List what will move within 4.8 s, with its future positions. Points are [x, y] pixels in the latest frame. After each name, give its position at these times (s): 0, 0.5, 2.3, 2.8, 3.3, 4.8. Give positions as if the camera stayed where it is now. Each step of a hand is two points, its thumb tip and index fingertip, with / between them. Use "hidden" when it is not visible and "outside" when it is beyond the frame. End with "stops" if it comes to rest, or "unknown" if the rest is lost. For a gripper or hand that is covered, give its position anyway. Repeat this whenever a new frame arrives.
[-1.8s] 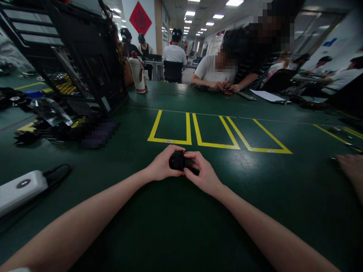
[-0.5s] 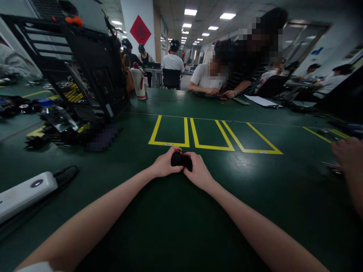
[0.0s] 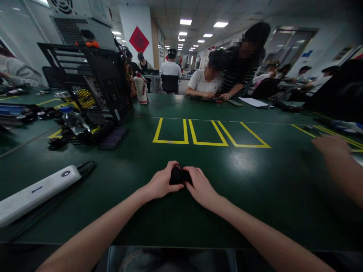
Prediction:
small black device: [178, 176] [141, 269] hidden [176, 154] [180, 147] [181, 150]
left hand: [182, 186]/[181, 165] outside/[156, 262] unknown
right hand: [187, 183]/[182, 172] outside/[148, 249] unknown

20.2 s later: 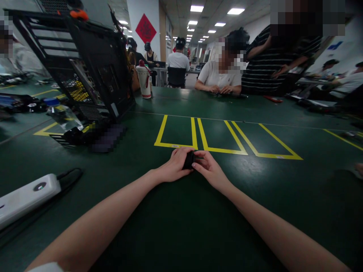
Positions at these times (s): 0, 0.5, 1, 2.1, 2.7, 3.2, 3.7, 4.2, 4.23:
small black device: [188, 160] [188, 160] [188, 159] [186, 161] [185, 164] [185, 164] [180, 168] stops
left hand: [191, 171]/[197, 153] [191, 171]/[196, 152] [190, 169]/[196, 150] [190, 172]/[195, 153] [189, 175]/[195, 155] [189, 175]/[194, 155] [185, 180]/[190, 158] stops
right hand: [194, 165]/[194, 155] [194, 167]/[193, 157] [192, 167]/[192, 154] [192, 166]/[190, 158] [191, 169]/[190, 157] [191, 172]/[189, 159] [187, 173]/[185, 162] [185, 175]/[185, 164] [185, 175]/[184, 164]

